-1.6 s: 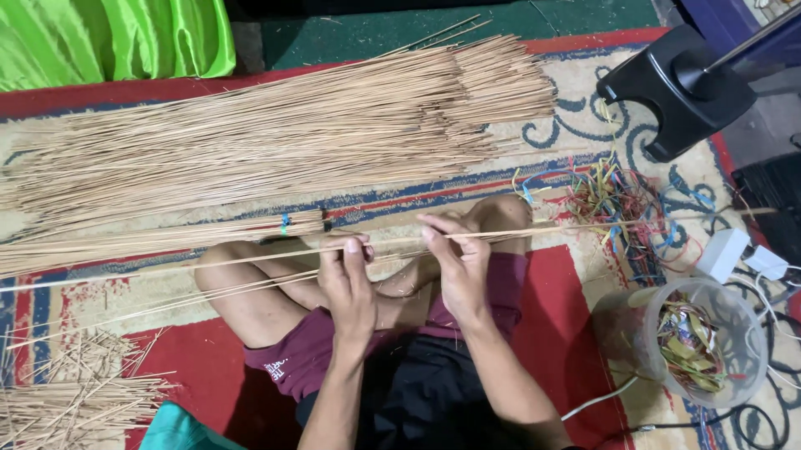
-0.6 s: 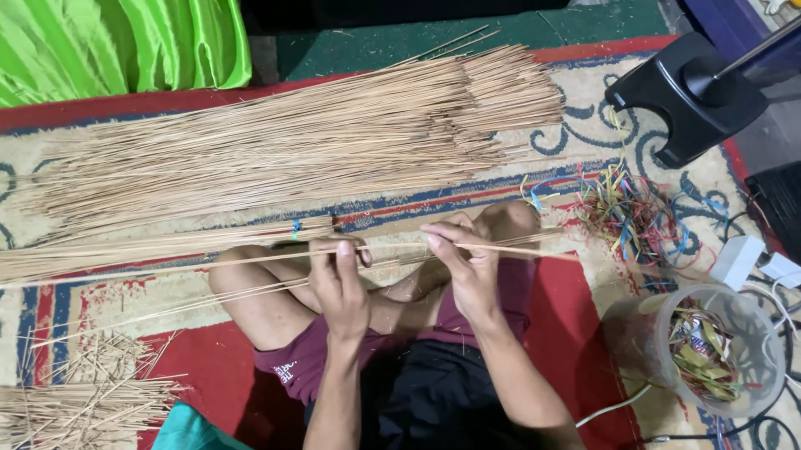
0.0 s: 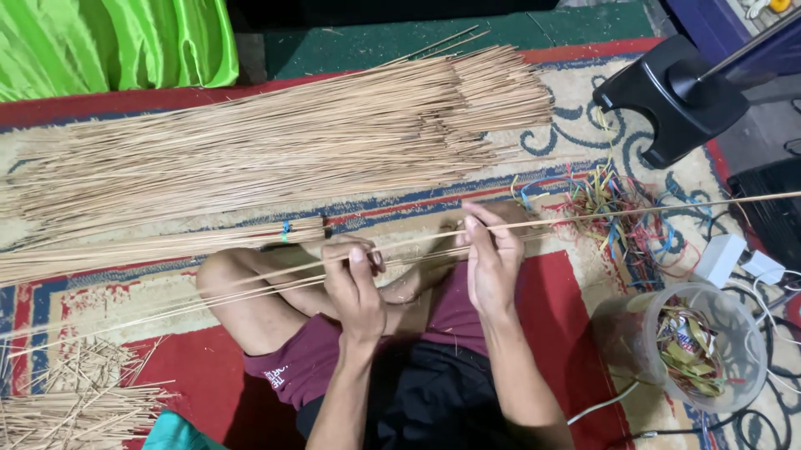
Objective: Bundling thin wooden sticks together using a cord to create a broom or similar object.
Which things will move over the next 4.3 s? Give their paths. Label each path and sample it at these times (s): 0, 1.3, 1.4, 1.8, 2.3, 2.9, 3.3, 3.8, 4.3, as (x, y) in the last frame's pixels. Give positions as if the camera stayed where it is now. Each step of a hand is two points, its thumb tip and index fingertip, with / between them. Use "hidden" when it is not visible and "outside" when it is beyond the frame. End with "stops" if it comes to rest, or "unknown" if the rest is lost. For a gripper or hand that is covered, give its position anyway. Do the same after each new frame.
thin wooden stick: (394, 244) (362, 251) (318, 257) (280, 249) (301, 249) (297, 262) (319, 254) (287, 255) (245, 275)
left hand: (352, 246)/(370, 250) (362, 243)/(381, 242) (356, 241)/(378, 241) (328, 238)/(349, 238) (346, 241)/(367, 246) (380, 244)/(393, 253) (403, 248)/(404, 250) (369, 240)/(382, 241) (376, 236)/(389, 237)
right hand: (469, 222)/(465, 203) (446, 228)/(442, 213) (450, 230)/(441, 215) (426, 256)/(421, 238) (438, 243)/(430, 243) (439, 239)/(428, 242) (456, 224)/(446, 230) (439, 226)/(437, 248) (418, 226)/(413, 230)

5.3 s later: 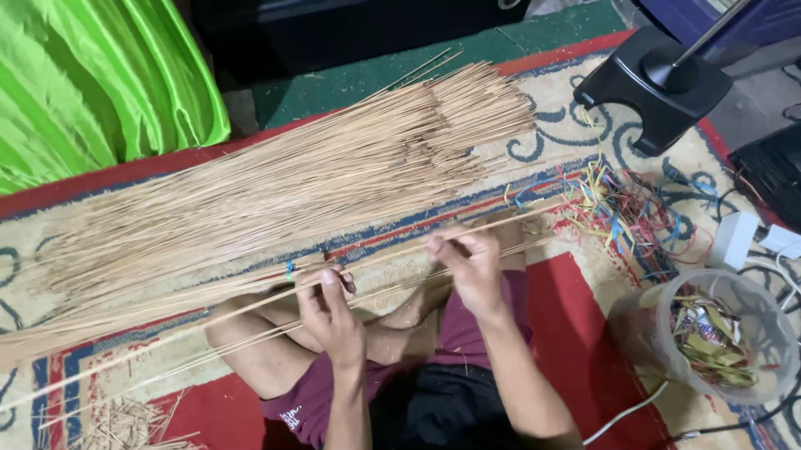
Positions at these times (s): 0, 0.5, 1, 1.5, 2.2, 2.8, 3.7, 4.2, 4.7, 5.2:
thin wooden stick: (257, 304) (198, 329) (159, 346) (141, 347) (114, 344) (118, 350) (122, 320) (177, 257) (239, 351) hidden
left hand: (321, 273)/(336, 271) (315, 284)/(329, 285) (304, 285)/(317, 288) (302, 291)/(305, 276) (361, 275)/(349, 265) (350, 281)/(344, 276) (341, 274)/(355, 258) (377, 282)/(386, 297) (381, 305)/(392, 294) (384, 299)/(384, 300)
right hand: (421, 242)/(418, 241) (432, 252)/(426, 259) (438, 240)/(434, 241) (434, 253)/(418, 256) (402, 272)/(402, 273) (405, 276)/(398, 275) (405, 274)/(393, 274) (452, 245)/(445, 241) (468, 265)/(464, 260) (469, 269)/(466, 266)

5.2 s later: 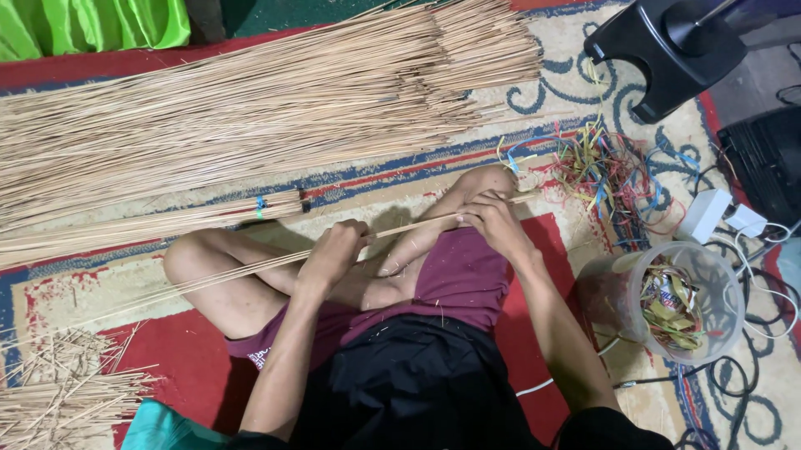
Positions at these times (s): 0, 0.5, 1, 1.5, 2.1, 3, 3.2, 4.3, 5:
thin wooden stick: hidden hidden hidden hidden hidden (247, 131) (296, 122) (486, 163) (496, 173)
left hand: (367, 242)/(366, 244) (364, 233)/(364, 236) (355, 233)/(358, 235) (365, 258)/(371, 246) (291, 168)/(285, 167) (179, 122)/(189, 116) (215, 129)/(219, 111) (217, 197)/(244, 183) (268, 208)/(255, 184)
right hand: (459, 219)/(455, 215) (456, 211)/(454, 207) (453, 210)/(447, 204) (432, 236)/(430, 222) (348, 133)/(348, 131) (438, 74)/(443, 72) (469, 59)/(479, 60) (471, 144)/(453, 154) (487, 151)/(470, 161)

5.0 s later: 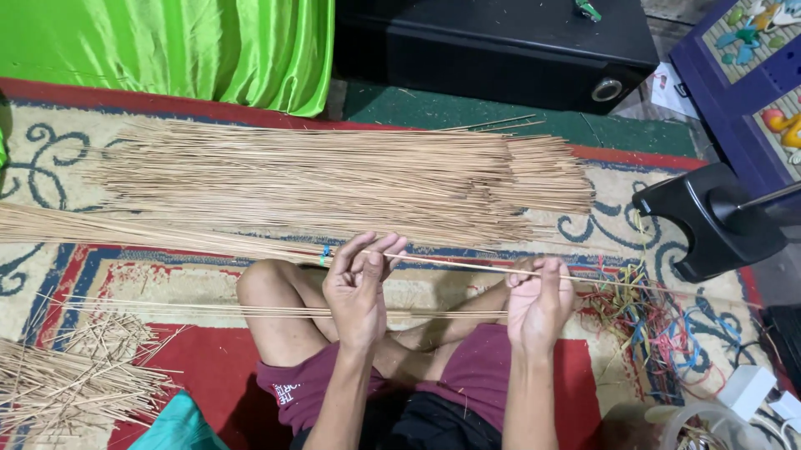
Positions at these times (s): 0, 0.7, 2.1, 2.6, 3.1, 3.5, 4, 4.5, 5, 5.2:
thin wooden stick: (563, 278) (576, 281) (645, 306) (630, 314) (622, 305) (615, 292) (631, 303) (646, 295) (630, 314) (630, 307)
left hand: (379, 253)/(374, 233) (420, 274)/(420, 272) (432, 272)/(435, 272) (448, 270)/(451, 280) (447, 274)/(455, 270) (445, 279)/(453, 279) (455, 285)/(460, 282) (455, 288)/(456, 270) (435, 276)/(452, 282) (442, 281)/(446, 289)
right hand: (553, 260)/(536, 264) (504, 273)/(501, 274) (512, 280)/(510, 283) (487, 276)/(485, 280) (493, 278)/(486, 280) (504, 281)/(495, 284) (488, 284)/(479, 294) (489, 280)/(482, 292) (481, 282)/(477, 270) (487, 279)/(482, 265)

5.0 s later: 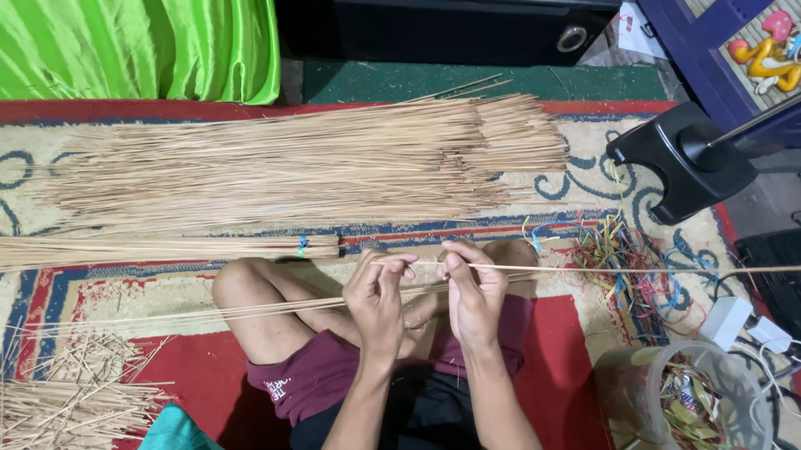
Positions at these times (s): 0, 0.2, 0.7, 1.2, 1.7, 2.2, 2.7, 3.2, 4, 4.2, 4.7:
thin wooden stick: (595, 270) (595, 263) (587, 271) (579, 272) (580, 265) (565, 272) (558, 269) (586, 266) (554, 270) (551, 272) (546, 261)
left hand: (396, 257)/(416, 260) (405, 261)/(411, 268) (408, 268)/(413, 277) (391, 257)/(414, 258) (391, 258)/(395, 261) (380, 257)/(395, 260) (371, 248)/(385, 254) (391, 257)/(399, 259) (399, 256)/(408, 253) (396, 251)/(404, 248) (402, 259)/(413, 255)
right hand: (449, 256)/(444, 244) (455, 252)/(450, 239) (450, 259)/(440, 247) (453, 257)/(446, 240) (455, 246)/(448, 234) (434, 256)/(428, 239) (451, 247)/(441, 231) (451, 251)/(448, 231) (451, 252)/(451, 228) (467, 253)/(470, 222) (482, 243)/(473, 221)

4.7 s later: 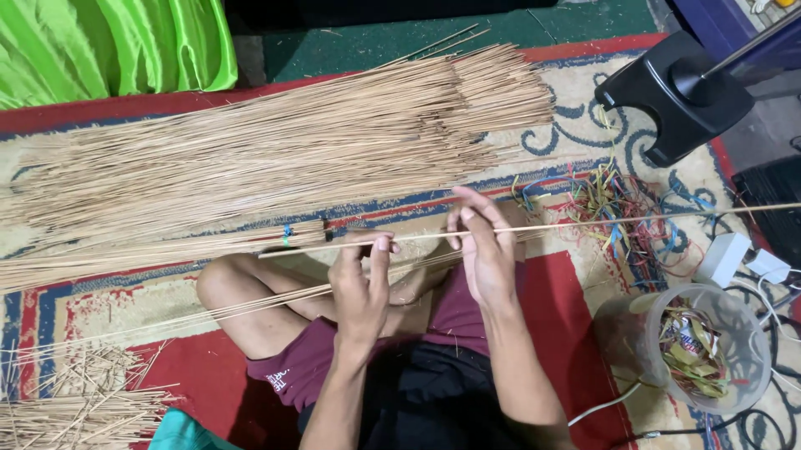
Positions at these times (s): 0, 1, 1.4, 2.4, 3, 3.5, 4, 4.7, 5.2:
thin wooden stick: (532, 228) (509, 211) (511, 216) (490, 222) (459, 225) (457, 225) (430, 232) (420, 246) (424, 245)
left hand: (381, 243)/(392, 237) (377, 245)/(374, 231) (369, 237)/(384, 239) (364, 242)/(377, 247) (361, 232)/(369, 241) (362, 232)/(370, 240) (342, 240)/(371, 244) (363, 252)/(389, 256) (369, 249)/(394, 253)
right hand: (465, 215)/(453, 192) (479, 202)/(458, 215) (447, 215)/(435, 206) (427, 225)/(418, 212) (440, 218)/(435, 197) (448, 219)/(444, 198) (462, 216)/(451, 221) (449, 225)/(412, 246) (453, 225)/(409, 248)

